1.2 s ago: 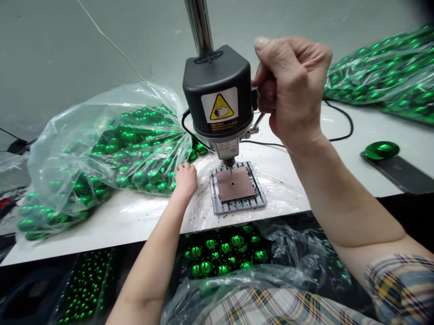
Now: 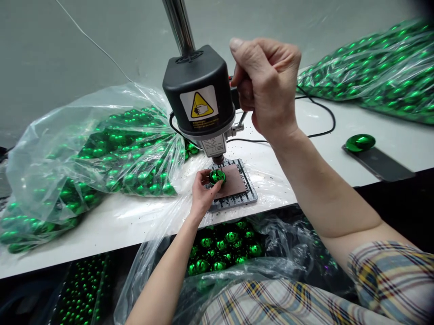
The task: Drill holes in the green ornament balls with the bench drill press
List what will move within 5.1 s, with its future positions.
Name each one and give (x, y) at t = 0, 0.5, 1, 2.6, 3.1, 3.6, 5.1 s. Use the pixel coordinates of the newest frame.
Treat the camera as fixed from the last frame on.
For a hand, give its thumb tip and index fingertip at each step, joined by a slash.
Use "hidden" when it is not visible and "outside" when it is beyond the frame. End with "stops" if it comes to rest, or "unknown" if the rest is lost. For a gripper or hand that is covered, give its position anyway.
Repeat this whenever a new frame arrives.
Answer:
shiny green ornament ball: hidden hidden hidden hidden (188, 161) (205, 177) (224, 177)
drill press lever with red knob: (243, 116) (244, 121) (245, 128) (235, 117) (235, 116) (241, 117) (244, 122)
left hand: (221, 181)/(211, 172) (231, 184)/(220, 170) (232, 184)/(221, 170) unknown
right hand: outside/(242, 88) (230, 49)/(243, 110) (246, 110)/(254, 148) (229, 43)/(239, 100) (229, 46)/(238, 101) (231, 34)/(241, 101) (236, 62)/(244, 117)

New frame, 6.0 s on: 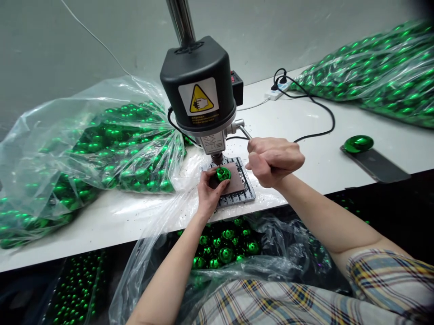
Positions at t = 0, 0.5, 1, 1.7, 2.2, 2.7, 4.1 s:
drill press lever with red knob: (247, 134) (244, 127) (249, 117) (259, 111) (258, 116) (253, 120) (240, 128)
left hand: (226, 179)/(217, 174) (188, 203)/(182, 208) unknown
right hand: (247, 156)/(258, 174) (250, 130)/(267, 164) (245, 133)/(266, 161) (244, 130)/(276, 155) (246, 130)/(275, 157) (248, 129)/(270, 159) (246, 136)/(256, 163)

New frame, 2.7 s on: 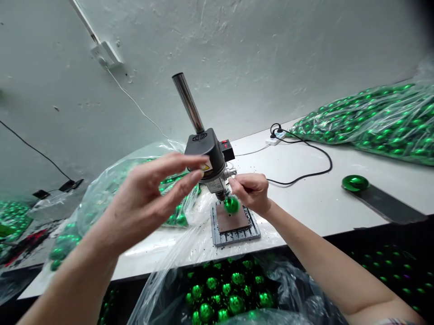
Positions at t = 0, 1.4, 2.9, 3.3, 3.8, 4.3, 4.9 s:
shiny green ornament ball: (231, 205) (231, 205) (170, 265) (176, 267) hidden hidden hidden
drill press lever with red knob: (233, 175) (229, 178) (232, 183) (233, 184) (230, 182) (229, 180) (225, 178)
left hand: (205, 181)/(209, 171) (196, 198)/(199, 191) (182, 262)/(180, 245) (195, 265)/(187, 243) (191, 223)/(197, 220) (197, 197)/(198, 194) (182, 211)/(191, 207)
right hand: (230, 181)/(247, 198) (232, 183)/(241, 201) (238, 183)/(240, 197) (238, 182)/(240, 195) (238, 184)/(239, 198) (236, 182)/(240, 198) (233, 172)/(235, 188)

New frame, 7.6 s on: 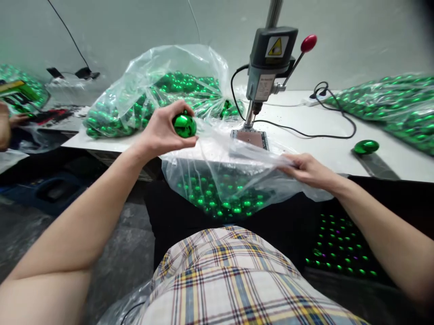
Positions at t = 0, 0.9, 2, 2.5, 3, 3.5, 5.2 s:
shiny green ornament ball: (184, 126) (199, 202) (190, 151) (188, 122) (213, 186) (237, 128) (258, 153)
clear plastic bag partly filled with green balls: (231, 179) (233, 188) (251, 193) (237, 194) (236, 185) (220, 177) (220, 177)
left hand: (195, 136)/(191, 120) (204, 220)/(214, 204) (203, 173)/(208, 156) (202, 115)/(193, 116) (223, 190)/(224, 181) (234, 121)/(240, 122) unknown
right hand: (280, 172)/(281, 178) (259, 159)/(258, 154) (266, 201)/(267, 197) (257, 194)/(256, 189) (257, 209)/(255, 206) (259, 133)/(254, 141) (250, 151)/(253, 150)

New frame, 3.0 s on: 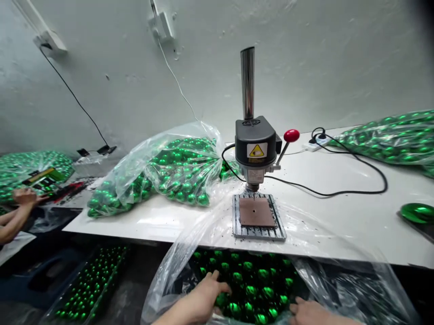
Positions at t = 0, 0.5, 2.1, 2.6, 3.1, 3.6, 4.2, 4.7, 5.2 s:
shiny green ornament ball: (221, 299) (240, 209) (273, 242) (209, 190) (205, 185) (211, 187) (217, 192) (218, 197) (240, 227)
clear plastic bag partly filled with green balls: (254, 283) (230, 273) stops
large clear plastic bag of green balls: (163, 172) (163, 172) hidden hidden (162, 167) (159, 164) (167, 164) stops
left hand: (236, 312)/(235, 281) (235, 201)/(242, 201) unknown
right hand: outside (268, 230)/(264, 233) (262, 242)/(265, 232) (200, 189)/(205, 185) (196, 187)/(199, 181) (202, 189)/(207, 183) (210, 193)/(215, 186) (212, 198)/(216, 192) (232, 238)/(236, 216)

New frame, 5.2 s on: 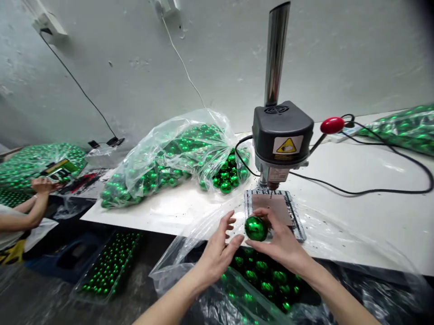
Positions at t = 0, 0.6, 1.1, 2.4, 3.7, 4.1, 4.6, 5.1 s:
shiny green ornament ball: (256, 227) (235, 188) (234, 203) (244, 199) (224, 277) (234, 248) (257, 197) (264, 195)
drill press lever with red knob: (317, 144) (317, 144) (307, 142) (316, 140) (321, 139) stops
clear plastic bag partly filled with green balls: (261, 280) (261, 280) (261, 280) (261, 280) (261, 280) (269, 298) (270, 285) (270, 285)
left hand: (240, 236)/(235, 215) (231, 180)/(232, 179) (228, 193)/(237, 195) (247, 194)/(245, 197) (223, 278)/(229, 267) (233, 249)/(236, 233) (261, 196)/(251, 190) (270, 197)/(261, 189)
right hand: (247, 238)/(251, 215) (389, 126)/(396, 124) (335, 119)/(326, 116) (366, 96)/(336, 110) (288, 282)/(284, 274) outside (356, 142)/(353, 145) (341, 101)/(351, 103)

